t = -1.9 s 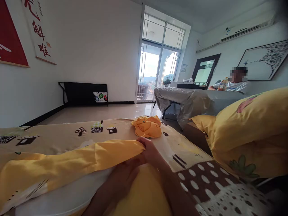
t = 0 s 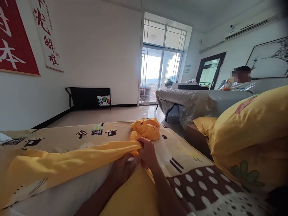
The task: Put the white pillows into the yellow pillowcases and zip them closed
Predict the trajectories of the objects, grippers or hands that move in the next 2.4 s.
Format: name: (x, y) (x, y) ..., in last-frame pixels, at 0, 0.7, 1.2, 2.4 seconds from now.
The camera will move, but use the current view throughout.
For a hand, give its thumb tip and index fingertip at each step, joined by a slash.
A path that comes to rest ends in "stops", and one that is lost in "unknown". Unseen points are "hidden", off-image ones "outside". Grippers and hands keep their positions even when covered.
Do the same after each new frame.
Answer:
white pillow: (72, 193) (77, 193) (77, 190) (79, 190)
left hand: (132, 161)/(136, 161) (135, 170)/(140, 168) (132, 168)/(140, 163) (138, 166)/(142, 159)
right hand: (140, 150)/(134, 145) (142, 151)/(140, 154) (139, 148)/(138, 151) (140, 151)/(135, 148)

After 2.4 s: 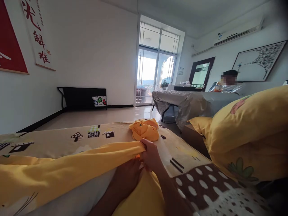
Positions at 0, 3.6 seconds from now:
white pillow: (79, 198) (71, 204)
left hand: (141, 168)/(145, 161) (139, 167)/(136, 155)

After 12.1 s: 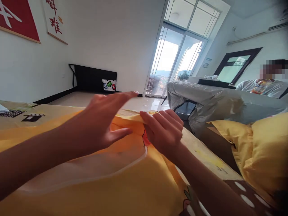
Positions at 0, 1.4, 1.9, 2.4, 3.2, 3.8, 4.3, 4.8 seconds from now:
yellow printed pillowcase: (104, 189) (93, 170) (78, 186) (86, 182) (87, 173) (72, 192) (78, 196) (76, 195)
white pillow: (99, 165) (46, 159) (39, 167) (36, 174) (32, 169) (64, 154) (67, 159) hidden
left hand: (132, 133)/(133, 101) (91, 140)/(92, 141) (94, 145)/(97, 145) (87, 155)/(91, 156) (90, 157)/(92, 151) (91, 164)/(92, 165) (92, 168)/(91, 173) unknown
right hand: (145, 118)/(139, 117) (161, 156)/(158, 163) (163, 174)/(166, 172) (174, 176)/(176, 172) (160, 163)/(159, 155) (103, 169)/(99, 155) (118, 175)/(116, 165) (140, 192)/(142, 186)

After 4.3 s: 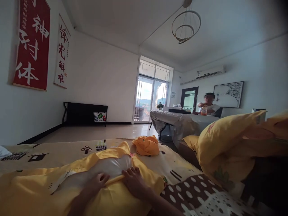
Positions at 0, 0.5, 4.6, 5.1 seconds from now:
yellow printed pillowcase: (101, 198) (103, 192) (118, 158) (112, 155)
right hand: (125, 180)/(123, 174) (140, 183)/(141, 180) (164, 186)/(163, 187) (164, 181)/(159, 178)

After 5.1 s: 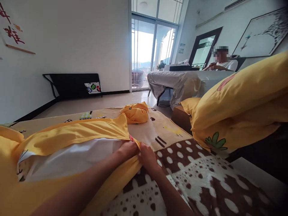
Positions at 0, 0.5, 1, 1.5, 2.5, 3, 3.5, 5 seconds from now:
yellow printed pillowcase: (72, 135) (75, 136) (73, 139) (70, 141) (69, 142) (73, 141) (69, 140) (74, 140)
white pillow: hidden hidden (66, 173) (62, 175) (60, 174) (59, 171) (57, 169) (65, 170)
right hand: (142, 153)/(138, 149) (140, 155)/(137, 153) (136, 150)/(135, 147) (133, 154)/(131, 147) (133, 144)/(135, 146) (135, 145)/(135, 147) (132, 146)/(131, 145) (130, 159)/(127, 156)

